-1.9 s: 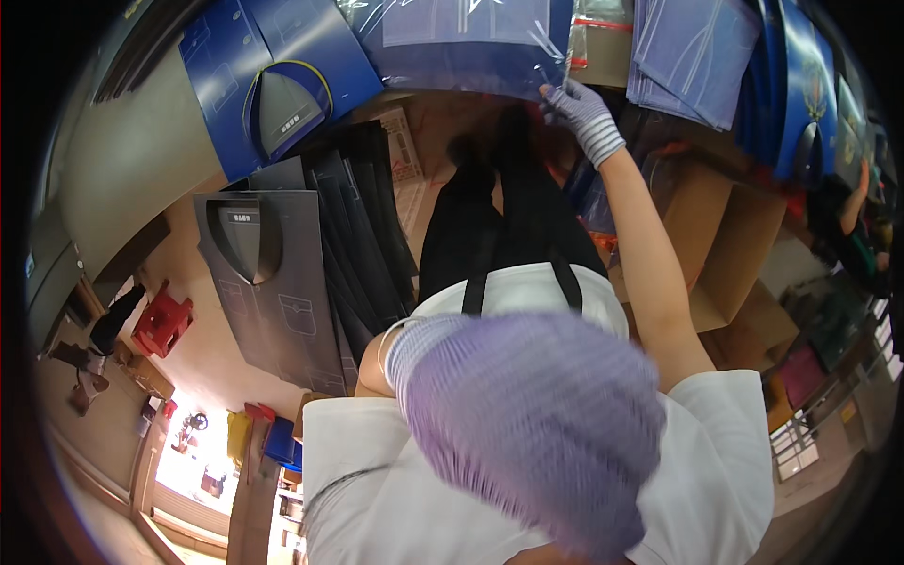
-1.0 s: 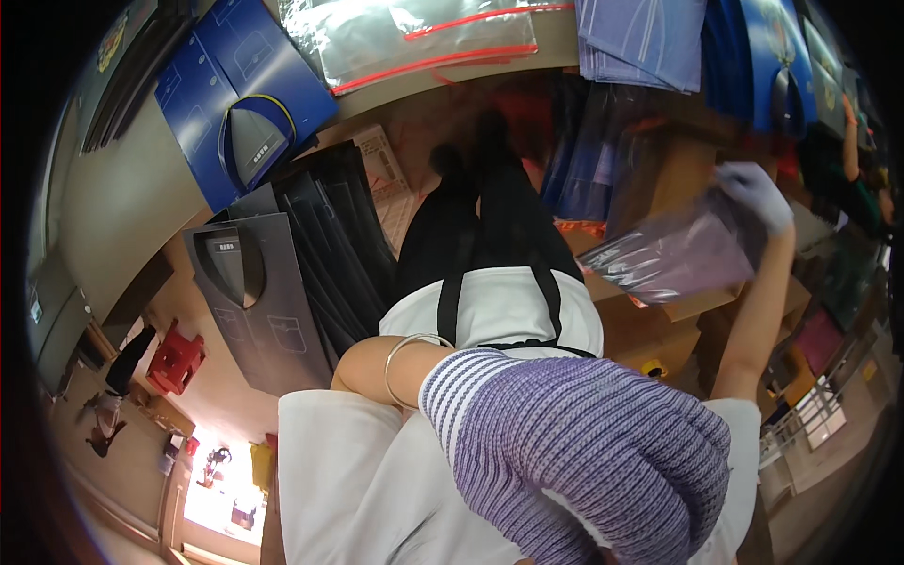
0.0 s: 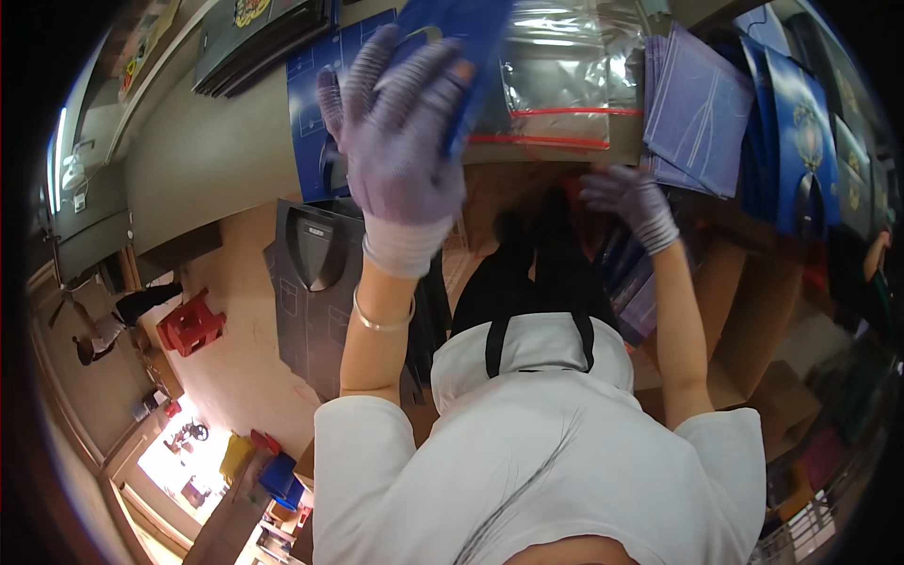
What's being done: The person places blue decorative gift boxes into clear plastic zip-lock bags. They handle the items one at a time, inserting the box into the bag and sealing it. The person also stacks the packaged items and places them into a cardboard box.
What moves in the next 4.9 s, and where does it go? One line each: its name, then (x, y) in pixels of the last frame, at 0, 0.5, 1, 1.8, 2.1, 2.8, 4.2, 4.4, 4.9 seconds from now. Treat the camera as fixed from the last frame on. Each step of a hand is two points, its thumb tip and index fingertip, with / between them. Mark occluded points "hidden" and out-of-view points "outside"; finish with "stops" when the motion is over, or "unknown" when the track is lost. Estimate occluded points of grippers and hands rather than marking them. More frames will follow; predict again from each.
blue shirt-shaped gift box: (452, 56) (704, 185) (726, 191) (676, 218) (627, 198) (724, 222) (607, 234) stops
clear plastic bag with red trim: (568, 54) (568, 54) (542, 55) (539, 66) (545, 58) (526, 67) (537, 56) (529, 55) (520, 66)
left hand: (461, 112)/(478, 78) (615, 154)/(638, 121) (543, 112)/(542, 105) (554, 95)/(551, 95) (521, 36)/(515, 37) (557, 103)/(550, 107) (519, 129)/(493, 110) (520, 126)/(504, 119) (486, 149)/(479, 142)
right hand: (634, 157)/(594, 166) (764, 274)/(758, 250) (728, 290)/(740, 282) (683, 323)/(692, 308) (655, 299)/(660, 283) (718, 338)/(733, 333) (679, 298)/(682, 298) (677, 303)/(675, 291) (674, 314)/(677, 293)

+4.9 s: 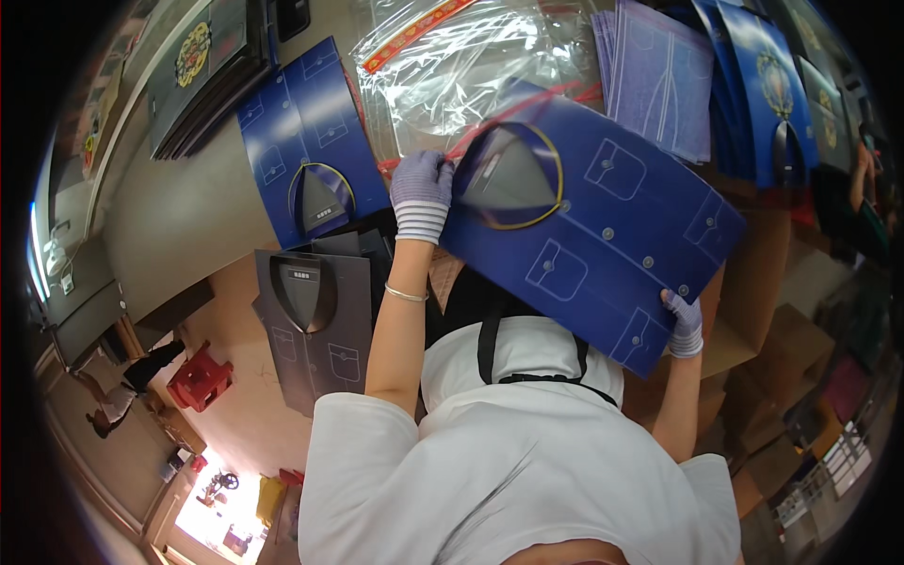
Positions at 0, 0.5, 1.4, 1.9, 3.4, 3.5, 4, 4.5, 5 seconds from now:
blue shirt-shaped gift box: (590, 229) (588, 250) (583, 207) (625, 188) (572, 177) (564, 179) (527, 171) (513, 180) (521, 171)
clear plastic bag with red trim: (466, 73) (466, 77) (456, 89) (478, 77) (466, 76) (460, 74) (470, 75) (475, 83) (487, 83)
left hand: (448, 164)/(440, 159) (418, 161)/(411, 151) (426, 181)/(420, 175) (428, 172)/(421, 167) (453, 163)/(454, 167) (440, 155)/(444, 160) (446, 135)/(429, 137) (428, 167)/(430, 167) (426, 165)/(427, 161)
right hand: (666, 293)/(666, 270) (682, 301)/(678, 281) (659, 277)/(657, 261) (671, 284)/(670, 266) (617, 263)/(617, 249) (605, 264)/(605, 252) (574, 76)/(580, 70) (578, 104)/(579, 101) (595, 103)/(595, 93)

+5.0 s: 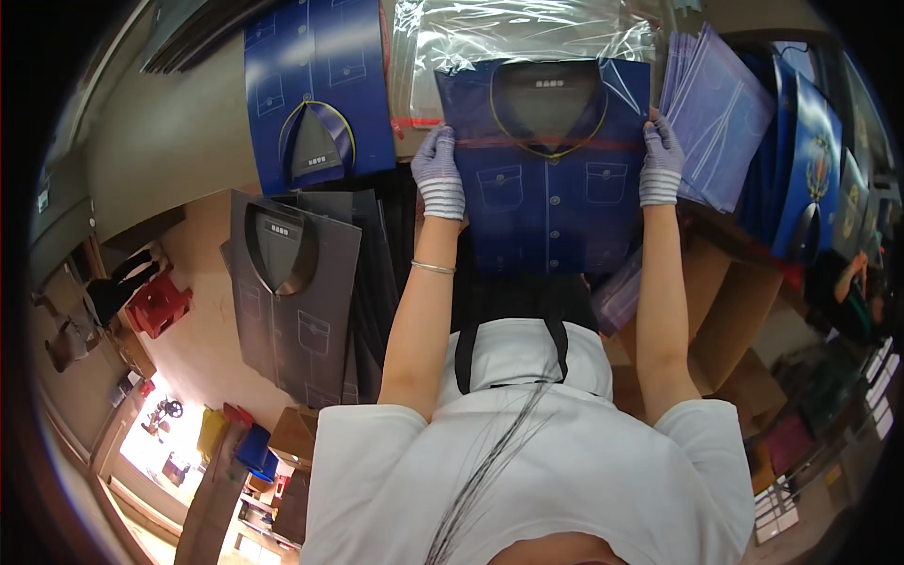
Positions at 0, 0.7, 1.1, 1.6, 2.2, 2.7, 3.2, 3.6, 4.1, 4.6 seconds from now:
blue shirt-shaped gift box: (548, 167) (538, 152) (538, 118) (535, 60) (546, 57) (534, 100) (467, 95) (478, 94) stops
clear plastic bag with red trim: (540, 64) (533, 137) (535, 108) (536, 57) (548, 55) (535, 97) (474, 95) stops
lilac paper trousers: (720, 120) (720, 120) (720, 120) (720, 120) (685, 257) (559, 135) (521, 122) (472, 76) (470, 82) (471, 84)
thin red adhesive backing strip: hidden hidden hidden hidden hidden hidden hidden (500, 180) (525, 173) (752, 206)
left hand: (447, 133)/(448, 128) (488, 296)/(489, 296) (528, 293)/(537, 280) (539, 161)/(539, 151) (564, 120)/(560, 115) (540, 165)/(549, 159) (502, 163)/(509, 157) (431, 187)/(445, 191) (441, 192)/(453, 193) (431, 192)/(443, 197)
right hand: (646, 122)/(648, 110) (603, 264)/(602, 250) (669, 161)/(682, 118) (700, 176)/(665, 199) (638, 330)/(625, 345) (573, 180)/(560, 173) (572, 171)/(566, 174) (543, 185)/(541, 175) (462, 206)/(462, 195) (770, 218)/(769, 219)

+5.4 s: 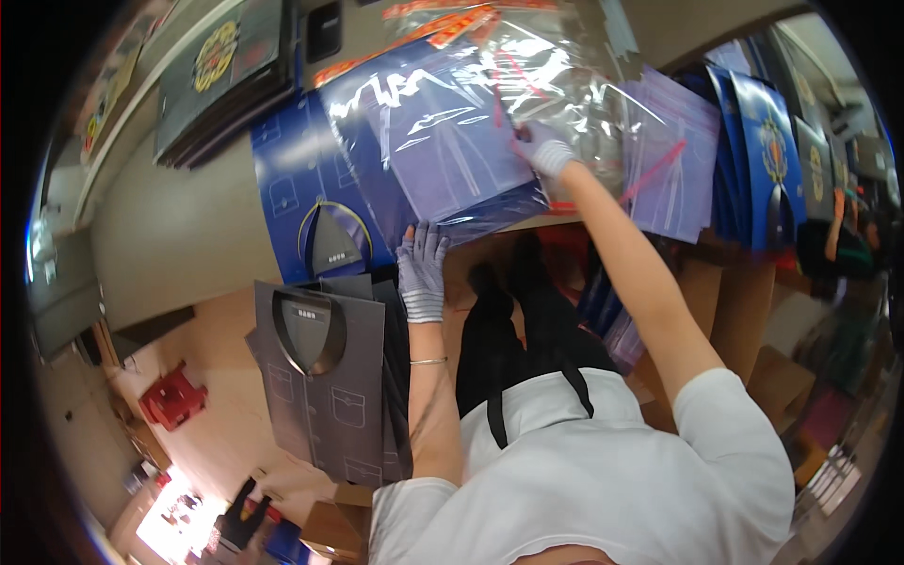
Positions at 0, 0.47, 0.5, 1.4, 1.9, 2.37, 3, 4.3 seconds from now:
blue shirt-shaped gift box: (428, 141) (619, 266) (651, 283) (624, 325) (650, 328) stops
clear plastic bag with red trim: (428, 138) (615, 265) (647, 282) (624, 325) (650, 328) stops
lilac paper trousers: (449, 148) (570, 260) (610, 277) hidden hidden hidden hidden hidden
blue shirt-shaped gift box: (311, 191) (311, 191) (311, 191) (311, 191) (310, 176) (642, 149) (755, 253) (637, 269)
clear plastic bag with red trim: (593, 120) (593, 120) (593, 120) (593, 120) (593, 120) (593, 120) (539, 111) (469, 96)
left hand: (394, 246)/(413, 226) (469, 273)/(484, 268) (484, 282)/(496, 279) (401, 225)/(380, 204) (364, 184)/(354, 184) (520, 281)/(548, 246) (616, 177)/(617, 161) (504, 150)/(500, 149)
right hand: (509, 147)/(521, 137) (670, 298)/(657, 278) (702, 314)/(691, 295) (635, 298)/(643, 278) (604, 284)/(602, 265) (764, 239)/(714, 203) (775, 347)/(777, 336) (677, 373)/(681, 359)

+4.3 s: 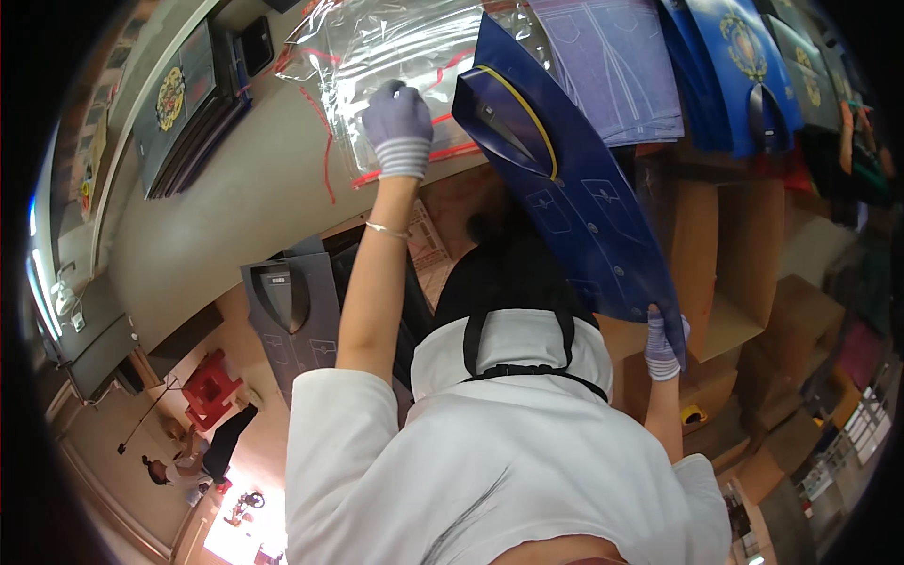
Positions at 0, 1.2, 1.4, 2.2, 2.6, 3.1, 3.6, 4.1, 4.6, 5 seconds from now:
blue shirt-shaped gift box: (579, 191) (616, 155) (630, 83) (630, 83) (630, 83) (630, 83) (630, 83) (623, 91) (634, 244) (543, 270)
clear plastic bag with red trim: (395, 59) (339, 68) (367, 71) (344, 20) (444, 78) (438, 47) (421, 61) (408, 103) (436, 115) (435, 90)
left hand: (423, 102)/(420, 101) (357, 112)/(351, 113) (418, 126)/(410, 124) (186, 100)/(175, 99) (436, 186)/(412, 164) (436, 123)/(430, 115) (381, 119)/(381, 123) (297, 121)/(304, 113) (427, 147)/(419, 144) (445, 141)/(438, 134)
right hand: (654, 305)/(661, 288) (684, 243)/(692, 229) (600, 177)/(582, 177) unknown

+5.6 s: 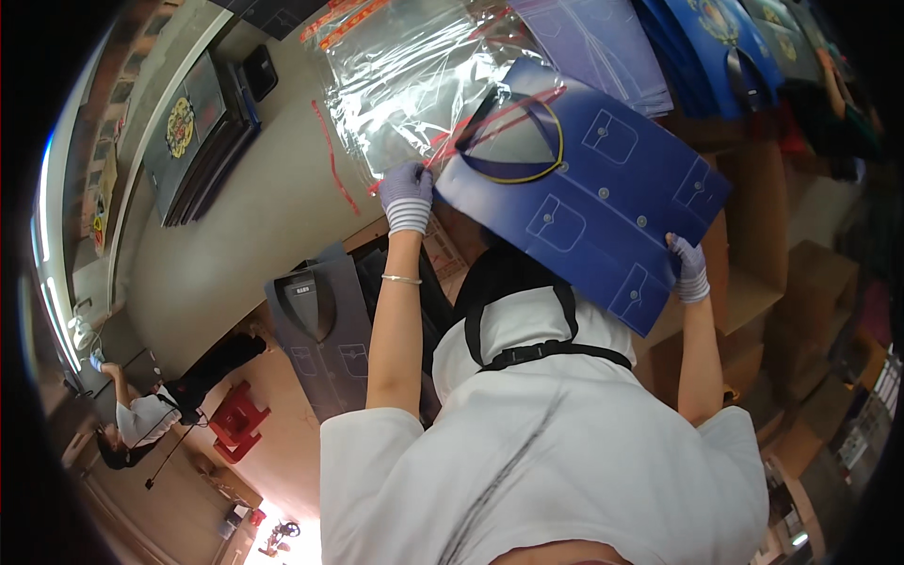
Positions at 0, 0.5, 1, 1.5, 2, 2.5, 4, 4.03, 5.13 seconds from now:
blue shirt-shaped gift box: (586, 186) (586, 172) (519, 166) (503, 173) (490, 177) (471, 174) (461, 101) (459, 99) (451, 91)
clear plastic bag with red trim: (431, 82) (442, 90) (429, 73) (471, 134) (497, 154) (442, 155) (460, 99) (457, 98) (449, 93)
lilac paper trousers: (600, 49) (600, 49) (600, 49) (600, 49) (600, 49) (600, 49) (600, 49) (600, 49) (570, 186)
left hand: (429, 170)/(422, 169) (457, 172)/(450, 166) (428, 153)/(423, 159) (401, 155)/(401, 155) (465, 243)/(463, 242) (402, 196)/(402, 205) (448, 164)/(458, 155) (437, 164)/(445, 156) (506, 122)/(497, 118)
right hand: (672, 236)/(668, 222) (650, 235)/(650, 223) (621, 227)/(623, 231) (524, 51)/(523, 46) (603, 172)/(601, 165) (542, 100)/(544, 92) (547, 177)/(532, 163) (555, 173)/(546, 161) (590, 270)/(585, 282)

